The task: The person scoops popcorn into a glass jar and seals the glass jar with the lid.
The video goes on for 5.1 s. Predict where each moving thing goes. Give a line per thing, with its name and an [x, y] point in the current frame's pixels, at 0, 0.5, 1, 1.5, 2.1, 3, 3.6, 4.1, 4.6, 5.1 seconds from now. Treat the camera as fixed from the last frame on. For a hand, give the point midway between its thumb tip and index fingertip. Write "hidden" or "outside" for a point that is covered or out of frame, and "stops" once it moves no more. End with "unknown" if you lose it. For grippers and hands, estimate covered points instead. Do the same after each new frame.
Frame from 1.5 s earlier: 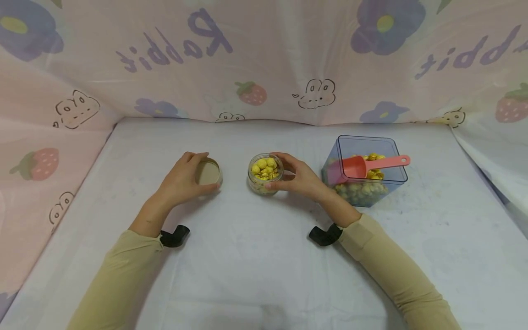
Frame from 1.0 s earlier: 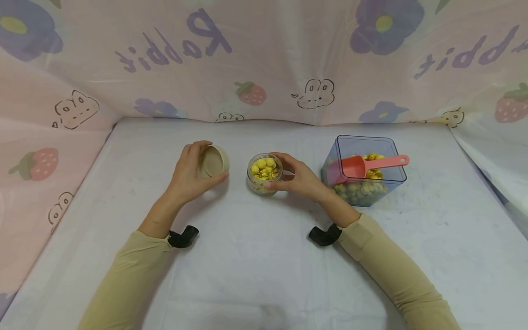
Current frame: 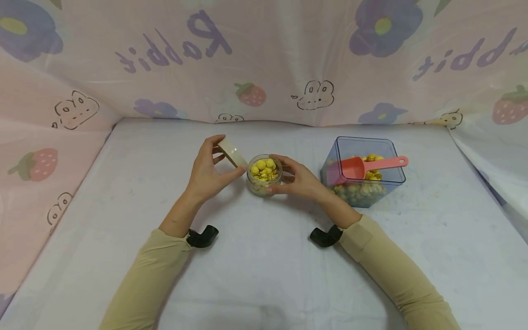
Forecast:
round beige jar lid: [232, 153] [239, 151] [245, 153] [251, 156] [261, 163] [264, 167] stops
left hand: [236, 152] [243, 148] [247, 149] [254, 154] [265, 163] [267, 166] stops

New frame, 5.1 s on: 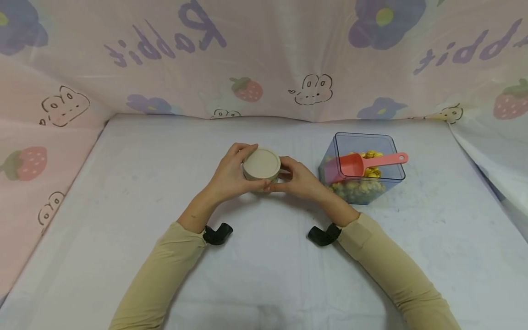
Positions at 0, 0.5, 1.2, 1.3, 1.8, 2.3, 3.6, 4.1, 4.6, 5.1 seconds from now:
right hand: [268, 176] [268, 175] [268, 176] [268, 176] [268, 176] [268, 176] [268, 175] [268, 173] [274, 168] [266, 164]

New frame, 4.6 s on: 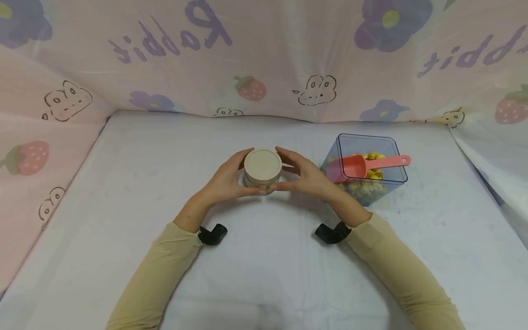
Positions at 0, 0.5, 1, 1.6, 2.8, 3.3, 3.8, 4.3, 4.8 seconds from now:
right hand: [276, 167] [269, 164] [265, 162] [263, 165] [260, 162] [266, 162] [264, 164] stops

